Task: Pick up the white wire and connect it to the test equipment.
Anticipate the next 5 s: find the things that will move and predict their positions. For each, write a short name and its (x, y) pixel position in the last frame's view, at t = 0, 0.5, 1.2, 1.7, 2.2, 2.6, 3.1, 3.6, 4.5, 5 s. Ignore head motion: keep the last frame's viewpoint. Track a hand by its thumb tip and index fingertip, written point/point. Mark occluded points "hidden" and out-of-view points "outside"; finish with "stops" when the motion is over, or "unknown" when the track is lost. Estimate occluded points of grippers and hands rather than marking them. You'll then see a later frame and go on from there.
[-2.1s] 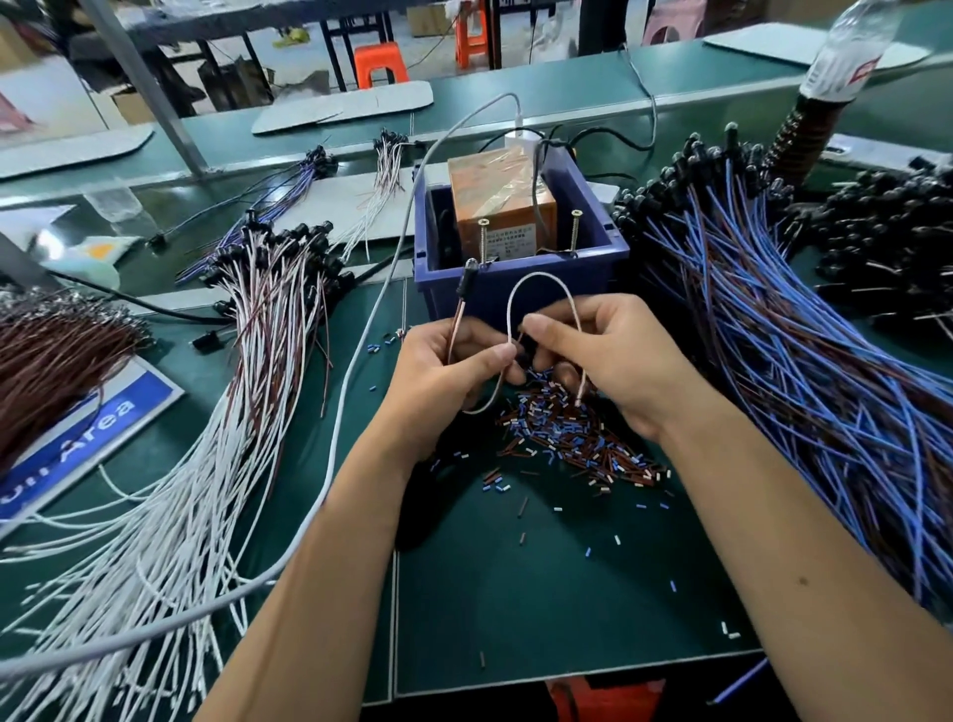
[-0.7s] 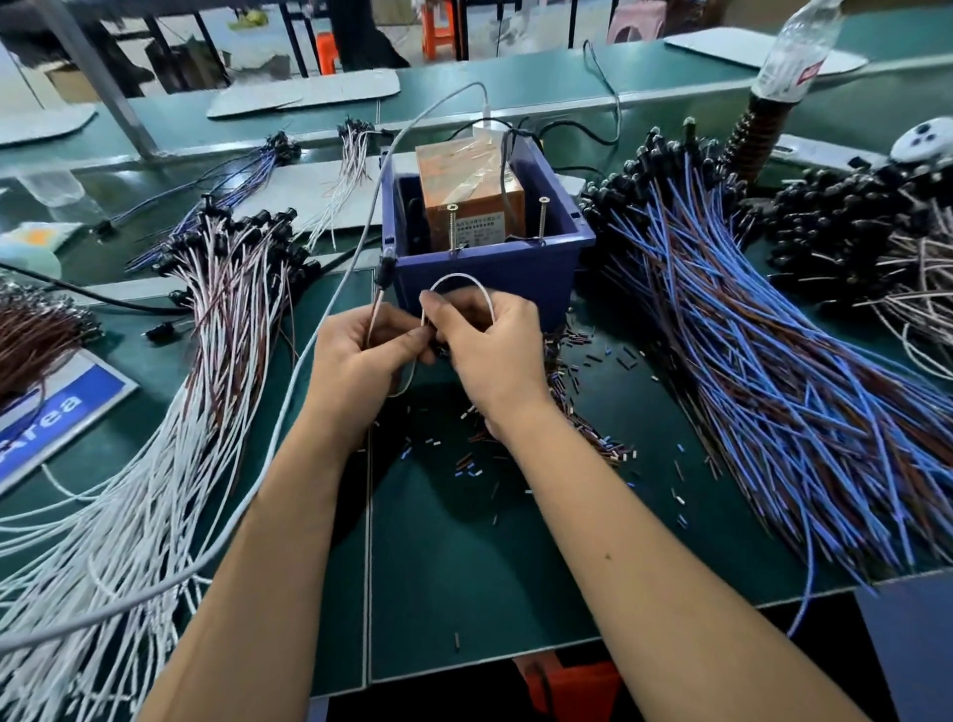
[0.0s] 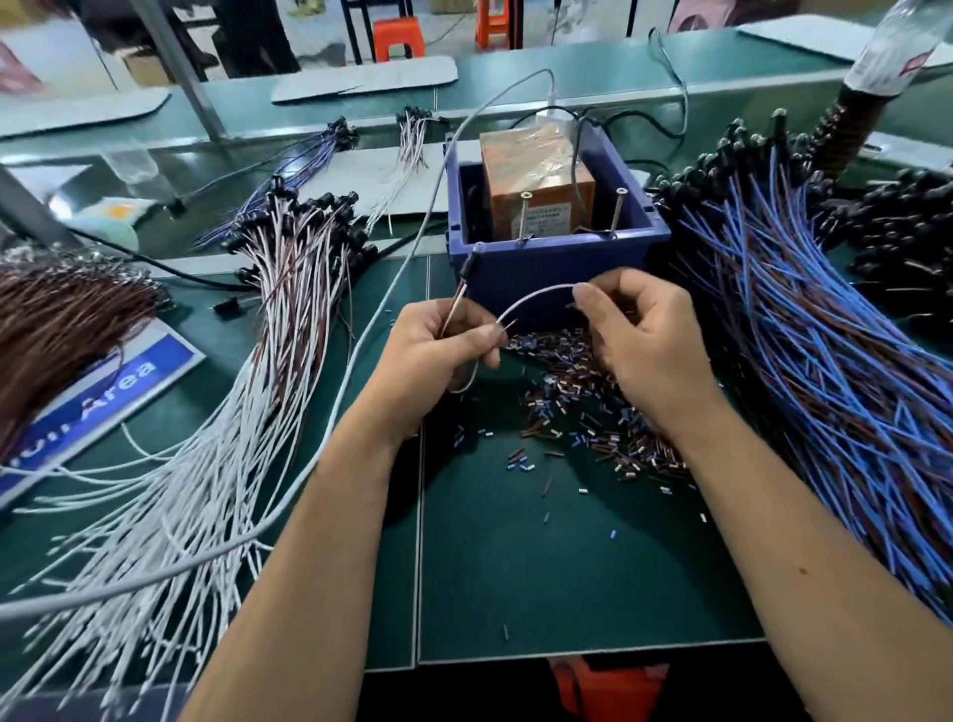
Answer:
white and brown wire with small black lamp: (488, 327) (480, 308) (500, 360) (504, 346) (513, 361) (512, 344) (507, 263) (536, 275) (552, 269) outside
left hand: (496, 331)/(501, 340) (490, 300)/(479, 300) (530, 315)/(523, 316) (514, 316)/(521, 325) (527, 327)/(534, 337) (522, 297)/(521, 304) (494, 271)/(492, 277) (506, 231)/(513, 246) (526, 221)/(534, 234) outside
right hand: (578, 285)/(579, 307) (649, 281)/(611, 243) (526, 347)/(516, 377) (562, 298)/(537, 317) (585, 283)/(579, 300) (518, 341)/(520, 344) (589, 274)/(584, 295) (650, 274)/(632, 294) (654, 272)/(630, 294) outside

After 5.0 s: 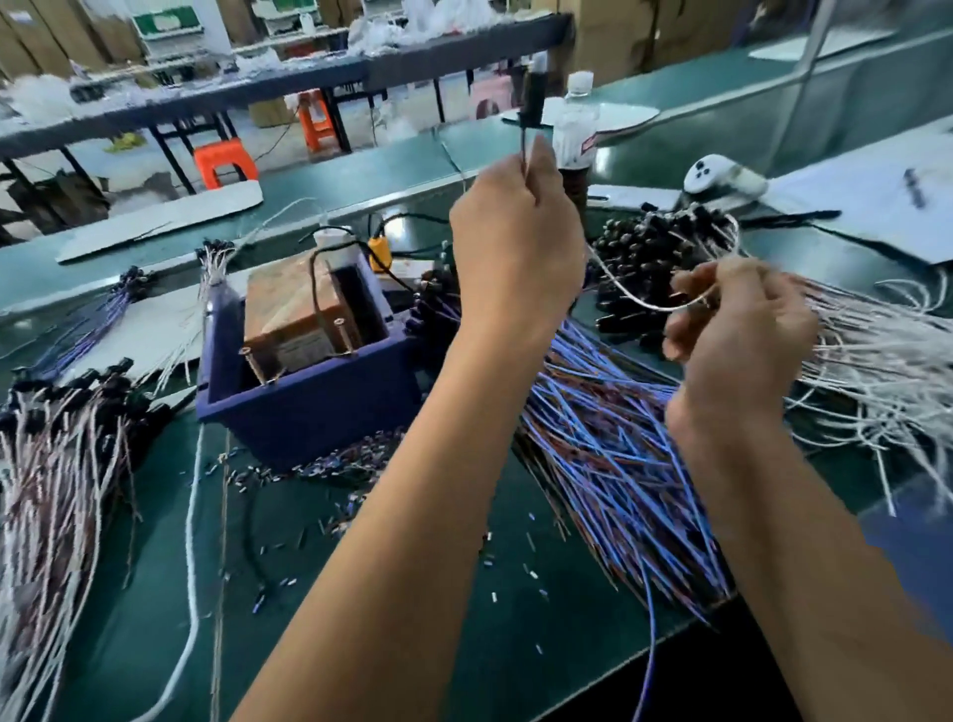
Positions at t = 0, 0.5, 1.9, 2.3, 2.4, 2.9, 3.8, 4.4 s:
white and brown wire with small black lamp: (599, 260) (833, 246) hidden hidden hidden hidden hidden hidden
bundle of blue and brown lamp wires: (573, 390) (573, 390) (568, 372) (554, 384) (563, 381) (576, 353) (523, 356) (263, 327)
left hand: (533, 136)/(567, 201) (797, 115)/(859, 162) (571, 258)/(558, 277) (517, 374)/(518, 396) unknown
right hand: (714, 275)/(703, 284) (879, 210)/(853, 195) (548, 378)/(588, 303) (546, 428)/(556, 319) (554, 419)/(557, 319) (570, 394)/(563, 292) (531, 325)/(533, 276) (186, 502)/(185, 487)

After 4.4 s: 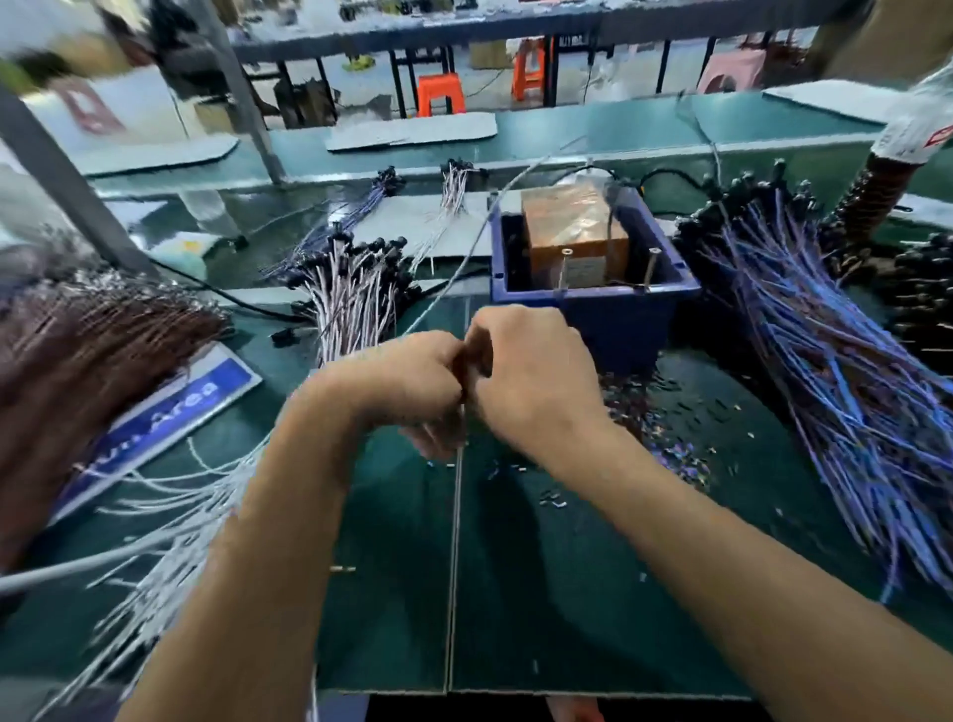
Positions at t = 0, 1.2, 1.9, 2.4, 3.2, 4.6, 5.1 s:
white and brown wire with small black lamp: hidden hidden hidden hidden (376, 385) (586, 380) (579, 380)
white and brown wire with small black lamp: hidden hidden hidden (348, 399) (430, 434) (487, 384) (487, 384)
left hand: (427, 394)/(464, 414) (351, 331)/(340, 305) (279, 256)/(289, 248) (339, 257)/(336, 258) (403, 270)/(405, 282) (592, 379)/(598, 373) (586, 366)/(591, 367)
right hand: (475, 366)/(475, 354) (393, 300)/(379, 285) (331, 315)/(358, 342) (410, 300)/(403, 303) (434, 386)/(449, 407) (623, 357)/(624, 377) (712, 339)/(684, 327)

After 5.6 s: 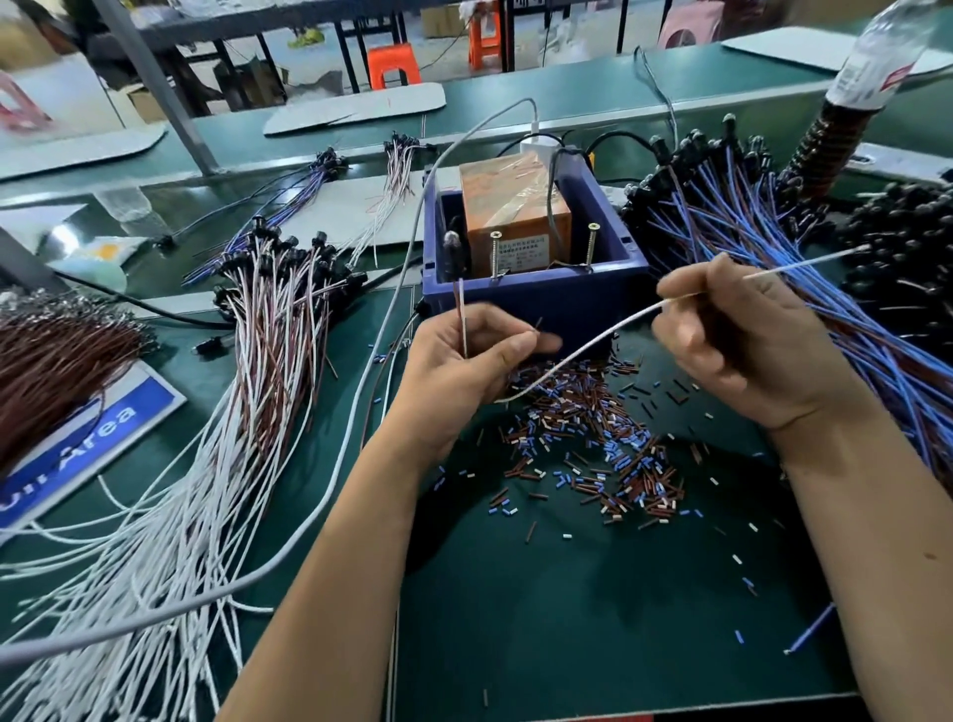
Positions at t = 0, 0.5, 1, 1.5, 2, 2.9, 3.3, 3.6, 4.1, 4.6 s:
white and brown wire with small black lamp: (521, 393) (516, 512) (495, 512) (496, 504) (530, 486) (551, 456) (523, 474) (525, 486) (524, 480) (625, 415)
left hand: (529, 341)/(527, 348) (567, 366)/(574, 367) (561, 354)/(567, 362) (553, 341)/(564, 348) (546, 327)/(554, 324) (554, 325)/(562, 308) (460, 297)/(463, 278) (469, 313)/(480, 290) (466, 307)/(485, 286) (599, 223)/(634, 207)
right hand: (714, 262)/(661, 292) (542, 401)/(557, 460) (579, 346)/(563, 348) (589, 306)/(576, 320) (537, 356)/(537, 367) (582, 305)/(572, 317) (581, 304)/(561, 348) (576, 314)/(558, 359) (578, 312)/(561, 356) (719, 223)/(684, 267)

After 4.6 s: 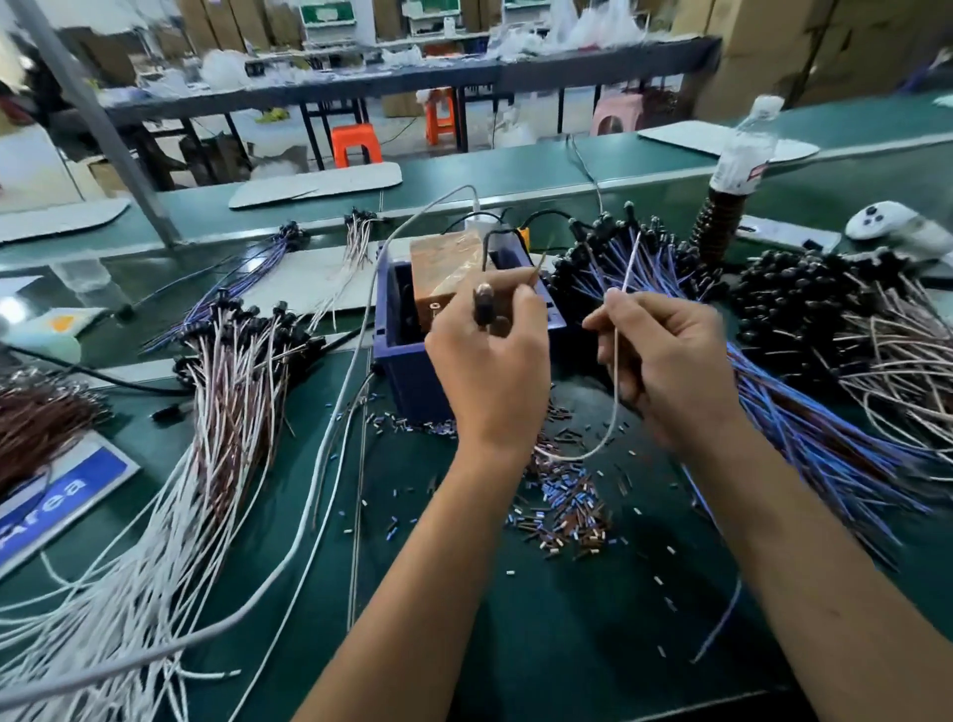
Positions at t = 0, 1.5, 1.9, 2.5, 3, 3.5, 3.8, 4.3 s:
white and brown wire with small black lamp: (551, 456) outside outside hidden hidden hidden hidden hidden
white and brown wire with small black lamp: (332, 494) (332, 494) (332, 494) (332, 494) (332, 494) (342, 507) (331, 500) (347, 460)
left hand: (516, 296)/(541, 284) outside outside (802, 304)/(813, 325) (284, 444)/(280, 452) (324, 366)/(319, 362) (348, 365)/(344, 361) (268, 239)/(284, 243)
right hand: (612, 293)/(589, 329) outside outside (805, 349)/(774, 342) (319, 461)/(324, 463) (320, 414)/(299, 426) (322, 409)/(311, 412) (300, 370)/(329, 390)

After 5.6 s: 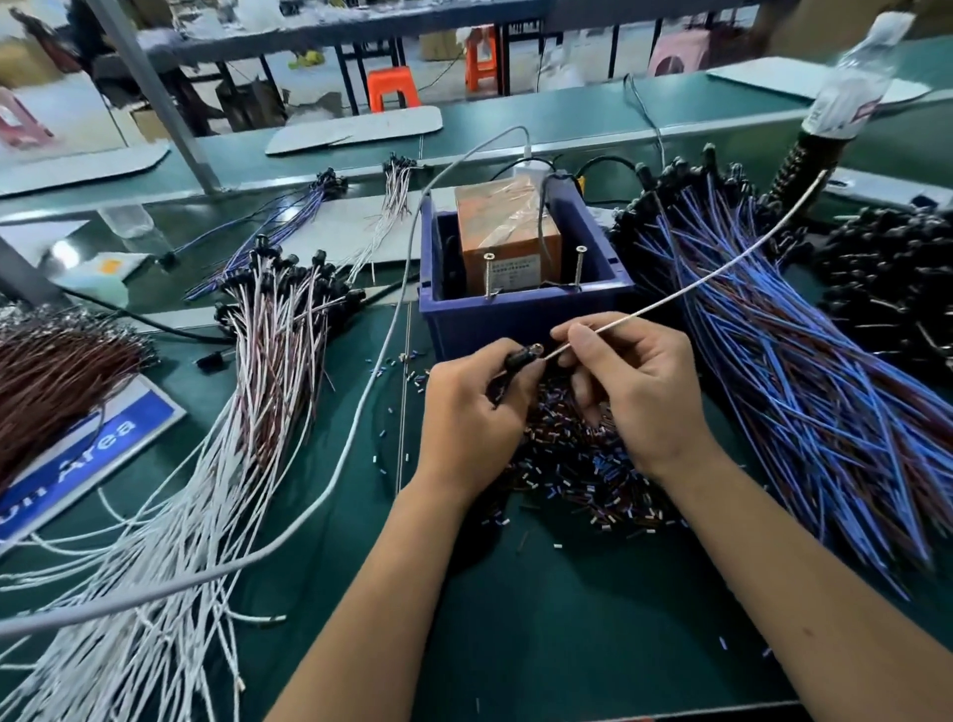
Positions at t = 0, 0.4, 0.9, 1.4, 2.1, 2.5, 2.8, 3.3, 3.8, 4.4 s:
white and brown wire with small black lamp: (573, 344) (575, 355) (578, 356) (575, 357) (577, 363) (574, 362) (579, 378) (527, 535) (479, 579) (511, 561)
left hand: (534, 355)/(530, 376) (545, 371)/(534, 391) (541, 372)/(529, 385) (531, 367)/(538, 387) (546, 372)/(546, 387) (526, 374)/(532, 391) (529, 367)/(534, 386) (522, 346)/(535, 361) (541, 365)/(548, 390) (533, 353)/(542, 378)
right hand: (575, 327)/(558, 338) (590, 331)/(573, 338) (585, 339)/(588, 343) (576, 341)/(574, 347) (570, 350)/(566, 355) (626, 307)/(605, 333) (748, 282)/(702, 307) (540, 384)/(537, 446) (583, 333)/(565, 354) (553, 361)/(545, 360)

